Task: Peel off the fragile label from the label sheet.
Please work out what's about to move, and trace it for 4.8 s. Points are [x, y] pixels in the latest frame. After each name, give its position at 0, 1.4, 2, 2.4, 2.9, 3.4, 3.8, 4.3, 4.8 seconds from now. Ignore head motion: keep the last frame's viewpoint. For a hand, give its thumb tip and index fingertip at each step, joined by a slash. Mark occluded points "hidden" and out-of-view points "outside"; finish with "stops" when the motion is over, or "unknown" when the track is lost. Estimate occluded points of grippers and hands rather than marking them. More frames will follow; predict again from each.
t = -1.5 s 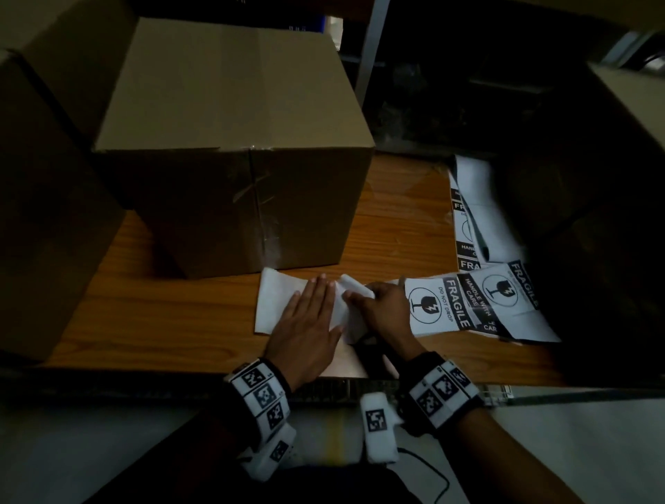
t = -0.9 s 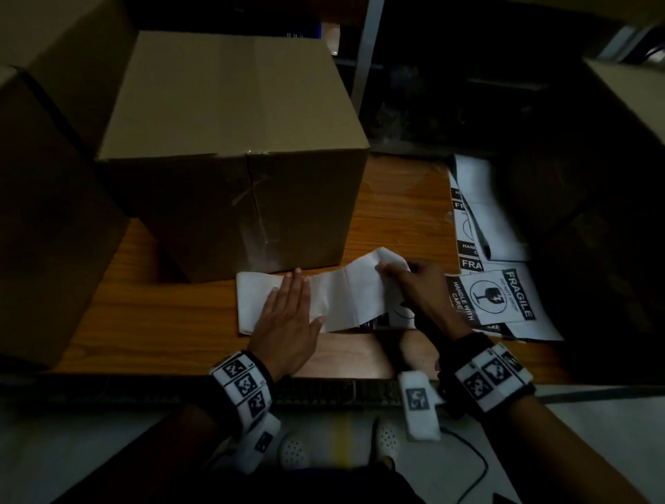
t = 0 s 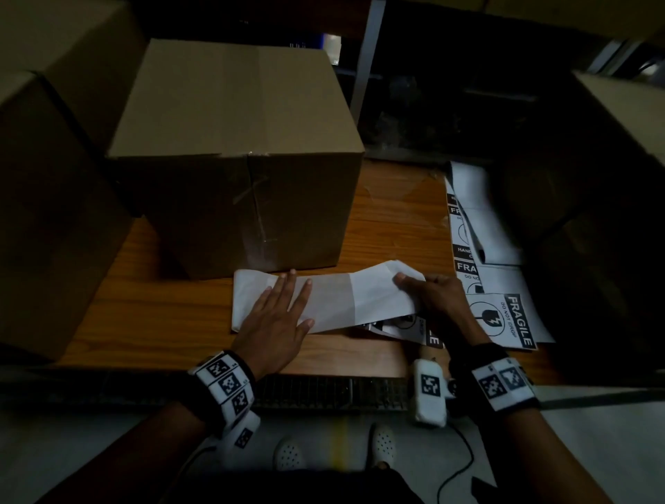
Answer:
fragile label: [387, 290] [394, 273] [392, 253] [380, 256] [367, 252] [384, 259] [382, 260] [373, 246] [373, 248]
long strip of fragile labels (label sheet): [332, 303] [349, 304] [368, 293] [376, 297] [385, 291] [385, 294] [389, 293] [385, 284] [386, 283]
left hand: [312, 319]/[309, 276] [312, 321]/[314, 283] [321, 312]/[321, 281] [373, 306]/[339, 295] [370, 288]/[348, 299] [371, 309]/[342, 283] stops
right hand: [393, 279]/[397, 286] [406, 264]/[418, 270] [399, 242]/[406, 244] [385, 240]/[389, 245] [353, 235]/[363, 242] [393, 242]/[416, 253] [394, 244]/[407, 261] [375, 230]/[386, 230] [377, 233]/[391, 233]

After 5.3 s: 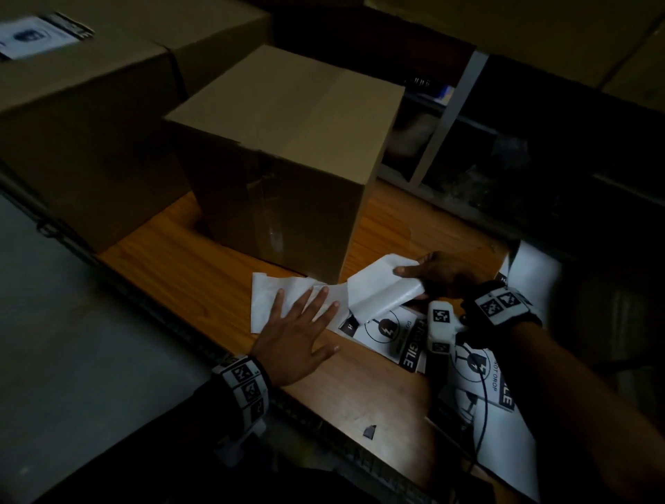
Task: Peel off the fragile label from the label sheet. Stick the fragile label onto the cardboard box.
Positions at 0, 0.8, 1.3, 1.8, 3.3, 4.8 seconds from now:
fragile label: [381, 287] [444, 285] [432, 280] [458, 271] outside [305, 53]
long strip of fragile labels (label sheet): [374, 330] [384, 336] [406, 327] [300, 290] stops
left hand: [339, 343]/[333, 304] [338, 344]/[332, 315] [373, 359]/[365, 298] [454, 248]/[453, 221] [129, 60]/[127, 52] [283, 40]/[302, 8]
right hand: [393, 273]/[409, 285] [450, 269]/[474, 279] [457, 289]/[429, 295] [476, 265]/[466, 290] outside [322, 60]/[329, 55]

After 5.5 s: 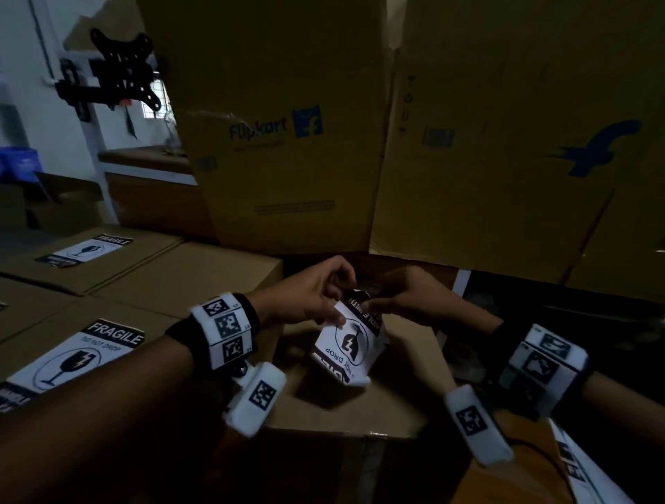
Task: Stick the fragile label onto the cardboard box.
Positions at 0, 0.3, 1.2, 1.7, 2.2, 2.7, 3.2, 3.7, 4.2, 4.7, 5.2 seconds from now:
fragile label: [350, 343] [349, 333] [362, 296] [370, 340] [363, 346] [364, 351] [366, 357] [360, 361] [365, 369] [369, 366] [372, 355]
left hand: [342, 323]/[353, 286] [344, 288]/[337, 254] [345, 302]/[349, 304] [350, 356]/[354, 356] [343, 369]/[351, 353] [347, 381]/[351, 331] [352, 374]/[364, 345] [354, 458]/[349, 398] [343, 458]/[336, 409] [378, 454]/[350, 365] [381, 373]/[368, 364]
right hand: [358, 306]/[371, 304] [374, 300]/[386, 309] [423, 315]/[418, 335] [386, 350]/[388, 346] [384, 371]/[378, 338] [383, 374]/[376, 346] [385, 369]/[384, 352] [390, 413]/[380, 376] [399, 422]/[385, 389] [399, 403]/[392, 391] [388, 381]/[391, 372]

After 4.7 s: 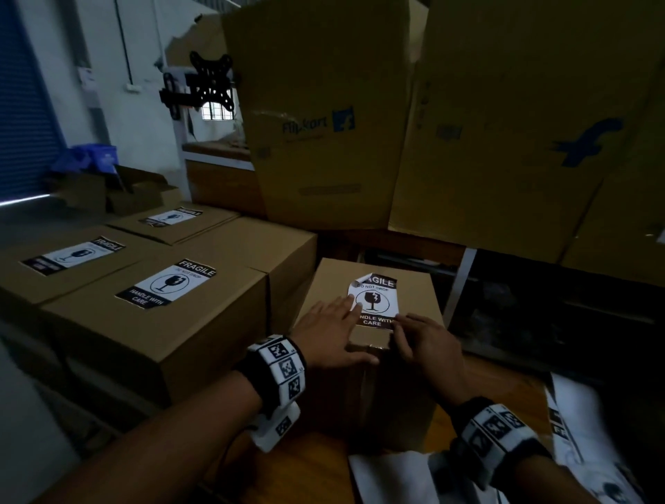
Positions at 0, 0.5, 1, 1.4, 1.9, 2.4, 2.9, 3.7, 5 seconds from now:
taped brown cardboard box: [366, 355] [366, 355] [366, 355] [366, 355] [366, 355] [366, 346] [370, 323] [180, 143] [177, 182]
fragile label: [374, 300] [378, 298] [372, 300] [372, 298] [367, 301] [372, 298] [374, 287] [212, 101] [230, 131]
left hand: [375, 358]/[361, 303] [384, 309]/[376, 306] [376, 308]/[365, 273] [362, 312]/[355, 278] [358, 315]/[350, 282] [358, 313]/[345, 279] [326, 285]/[300, 274] [122, 103]/[107, 88] [192, 159]/[193, 117]
right hand: [394, 325]/[391, 321] [389, 314]/[393, 311] [383, 312]/[387, 307] [394, 309]/[392, 305] [363, 298]/[382, 277] [375, 304]/[399, 291] [401, 308]/[440, 301] [220, 138]/[266, 101] [245, 168]/[265, 119]

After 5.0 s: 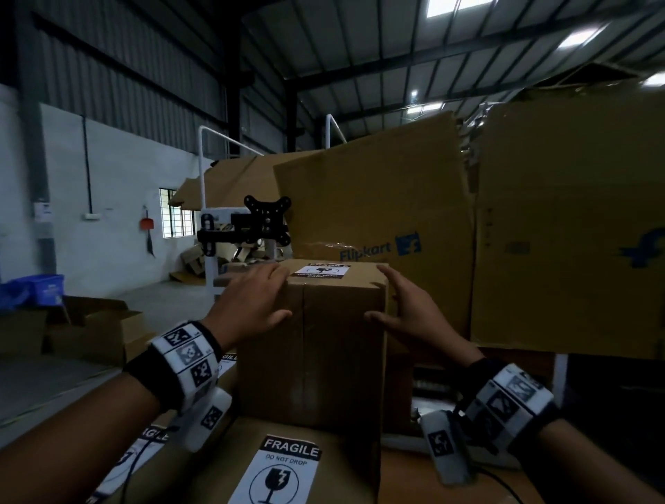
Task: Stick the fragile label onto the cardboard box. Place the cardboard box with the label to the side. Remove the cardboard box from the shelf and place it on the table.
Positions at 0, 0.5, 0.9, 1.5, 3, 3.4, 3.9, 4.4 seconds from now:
taped brown cardboard box: [310, 345] [500, 388] stops
plain brown cardboard box: hidden hidden outside outside outside outside outside [578, 478]
left hand: [296, 309]/[293, 263] [515, 316]/[496, 254] outside outside outside outside outside [533, 465]/[489, 428]
right hand: [368, 313]/[379, 259] [558, 324]/[562, 263] outside outside unknown

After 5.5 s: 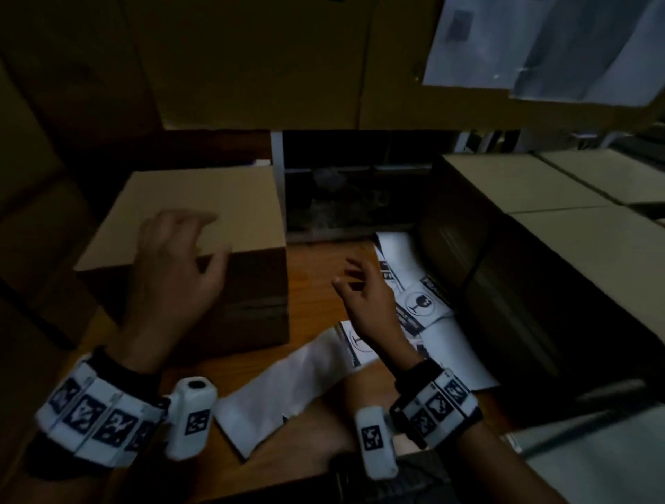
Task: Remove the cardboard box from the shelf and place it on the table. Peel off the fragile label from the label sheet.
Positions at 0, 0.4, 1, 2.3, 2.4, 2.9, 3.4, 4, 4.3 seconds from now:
long strip of fragile labels (label sheet): [332, 355] [356, 349] [334, 359] [322, 374] [321, 374] [317, 376] stops
left hand: [224, 255]/[217, 223] [335, 340]/[328, 331] [345, 385]/[320, 345] [340, 409]/[311, 377] [340, 410]/[310, 370] [311, 402]/[301, 378] [319, 402]/[297, 370] stops
right hand: [337, 278]/[348, 258] [393, 346]/[389, 343] [338, 336]/[349, 359] [329, 334]/[335, 365] [316, 347]/[333, 373] [313, 352]/[330, 370] [309, 362]/[320, 367] [315, 340]/[328, 367] [314, 360]/[337, 383]

